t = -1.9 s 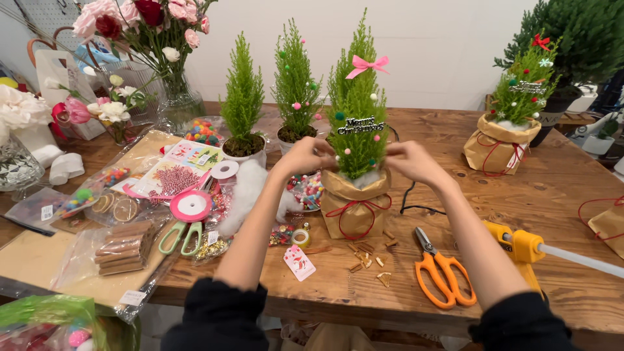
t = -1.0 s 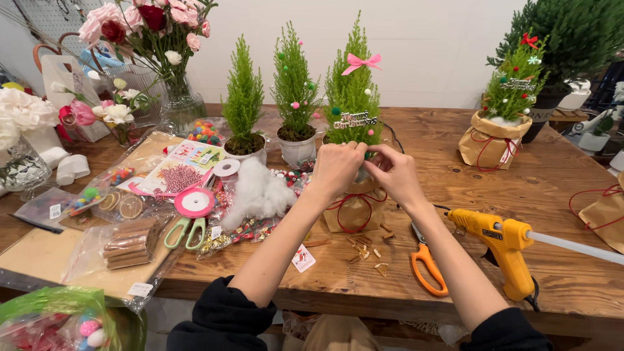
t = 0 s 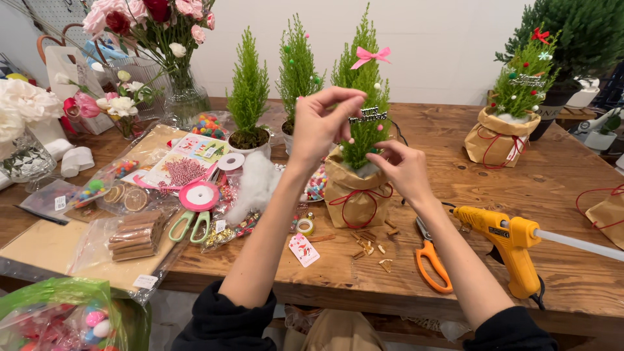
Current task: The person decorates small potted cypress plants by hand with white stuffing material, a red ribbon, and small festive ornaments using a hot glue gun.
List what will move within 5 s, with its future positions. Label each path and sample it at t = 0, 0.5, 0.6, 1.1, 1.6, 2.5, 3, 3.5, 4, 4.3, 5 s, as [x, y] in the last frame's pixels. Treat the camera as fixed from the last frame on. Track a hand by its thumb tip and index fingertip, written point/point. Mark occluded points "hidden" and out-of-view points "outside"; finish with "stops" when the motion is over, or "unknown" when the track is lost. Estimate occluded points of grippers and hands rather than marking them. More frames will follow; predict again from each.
small tuft of white stuffing: hidden hidden hidden hidden hidden [253, 192] [257, 189] [290, 146] [308, 147] [317, 148] [335, 150]
left hand: [362, 100]/[366, 92] [298, 140]/[301, 138] [289, 142]/[292, 141] [176, 191]/[167, 187] [255, 184]/[253, 183] [245, 184]/[253, 181] [257, 182]/[255, 179] [288, 153]/[285, 137] [330, 147]/[330, 151] [331, 154]/[332, 152] [331, 154]/[332, 151]
right hand: [368, 156]/[372, 148] [370, 159]/[369, 148] [369, 156]/[366, 146] [379, 146]/[378, 143] [256, 207]/[252, 174] [246, 207]/[250, 183] [251, 197]/[253, 191] [282, 195]/[292, 173] [333, 186]/[346, 162] stops

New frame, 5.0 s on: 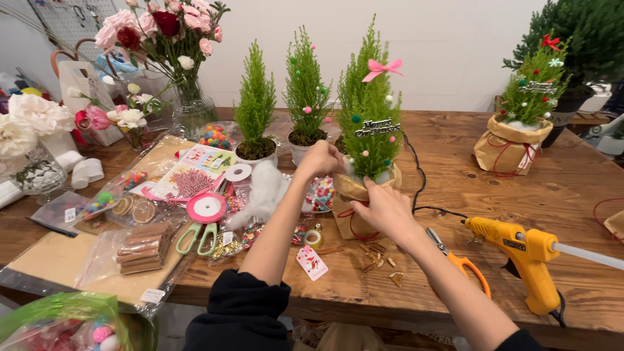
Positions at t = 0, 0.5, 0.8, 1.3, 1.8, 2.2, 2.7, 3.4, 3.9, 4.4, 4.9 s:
left hand: [344, 168]/[345, 164] [346, 168]/[352, 165] [347, 164]/[347, 158] [346, 168]/[338, 150] [344, 159]/[338, 155] [359, 187]/[345, 181] [343, 182]/[341, 177] [350, 191]/[350, 187] [347, 183]/[343, 174] [316, 201]/[318, 202] [299, 212]/[305, 214]
right hand: [353, 204]/[365, 180] [355, 205]/[366, 181] [356, 201]/[362, 183] [391, 174]/[399, 170] [395, 174]/[396, 161] [384, 183]/[388, 184] [386, 186]/[388, 185] [385, 197]/[391, 188] [386, 195]/[398, 186] outside outside

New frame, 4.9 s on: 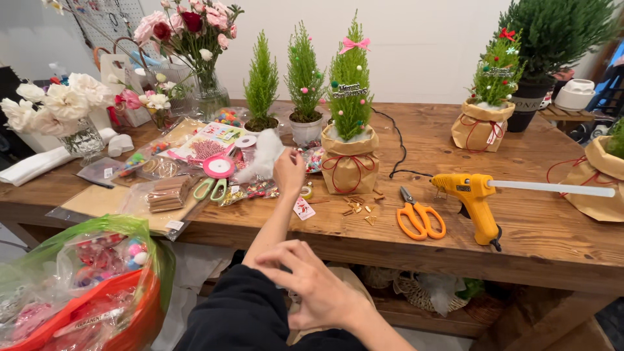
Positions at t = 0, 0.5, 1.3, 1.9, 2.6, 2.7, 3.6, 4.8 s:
yellow hot glue gun: [471, 195] [471, 195] [475, 198] [496, 202] [485, 203] [484, 201] [488, 211] [485, 212]
small cinnamon stick piece: [379, 198] [379, 198] [379, 198] hidden hidden hidden [383, 186] [357, 119]
left hand: [297, 156]/[302, 158] [306, 185]/[311, 187] [345, 214]/[346, 213] [379, 197]/[377, 198] [387, 207]/[386, 201] [387, 204]/[386, 199] [388, 176]/[390, 171] [356, 120]/[356, 124]
right hand: [274, 312]/[257, 270] [272, 340]/[247, 331] [452, 211]/[476, 204] [476, 222]/[473, 210] [474, 221]/[468, 209] [474, 219]/[467, 207] [477, 225]/[467, 214] [476, 230]/[468, 217]

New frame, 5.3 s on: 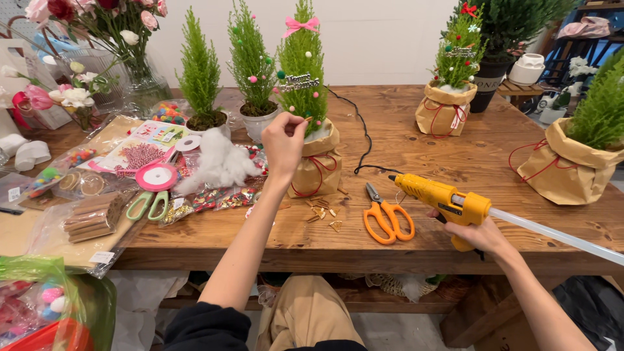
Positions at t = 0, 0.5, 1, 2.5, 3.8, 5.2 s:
small cinnamon stick piece: [308, 120] [356, 169] [365, 181] [380, 174] [383, 179] [288, 128]
left hand: [307, 123]/[305, 121] [357, 167]/[355, 159] [365, 179]/[361, 173] [380, 176]/[377, 173] [382, 181]/[378, 177] [285, 135]/[274, 123]
right hand: [441, 229]/[431, 216] [442, 225]/[437, 217] [446, 226]/[440, 217] [433, 222]/[440, 222] [442, 225]/[448, 227] [450, 222]/[440, 217]

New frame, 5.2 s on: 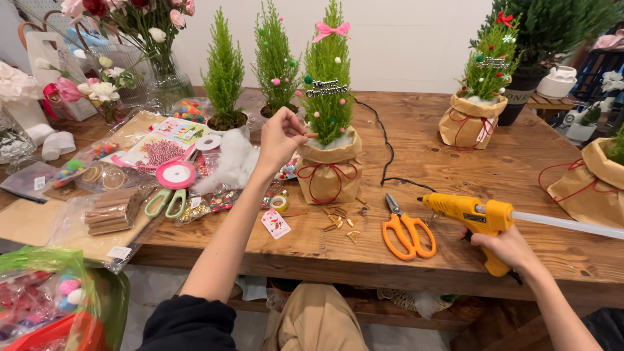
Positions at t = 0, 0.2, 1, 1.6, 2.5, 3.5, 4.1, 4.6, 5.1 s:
left hand: [308, 141]/[298, 128] [307, 136]/[295, 119] [303, 133]/[295, 115] [311, 132]/[297, 118] [305, 134]/[297, 118] [315, 130]/[293, 112] [311, 133]/[297, 119] [314, 137]/[300, 119] [311, 139]/[302, 118]

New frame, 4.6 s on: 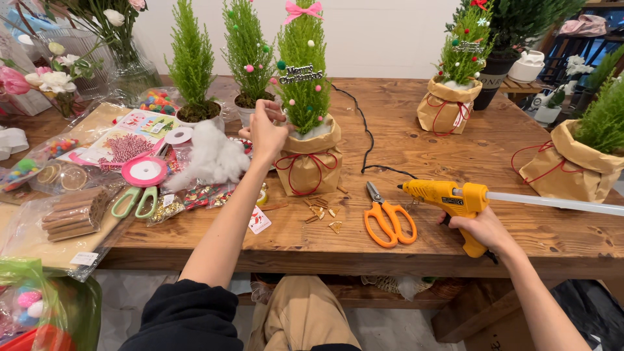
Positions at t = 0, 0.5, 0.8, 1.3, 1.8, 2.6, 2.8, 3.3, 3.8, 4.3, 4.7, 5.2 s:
yellow hot glue gun: [453, 200] [455, 202] [457, 203] [456, 202] [465, 208] [462, 212] [458, 213] stops
left hand: [293, 128]/[277, 110] [291, 131]/[279, 108] [292, 129]/[279, 110] [272, 116]/[261, 101] [252, 193]/[245, 188] [291, 211]/[293, 206] [291, 203]/[295, 202] [336, 183]/[353, 179] [363, 187]/[362, 183] [306, 213]/[309, 213] [332, 216]/[327, 215] [348, 190]/[350, 184]
right hand: [452, 224]/[442, 220] [450, 226]/[442, 221] [453, 226]/[444, 223] [453, 226]/[443, 222] [456, 229]/[447, 212] [447, 236]/[439, 225] [445, 235]/[436, 221] [442, 238]/[439, 225] [440, 236]/[436, 225] [439, 238]/[436, 228] stops

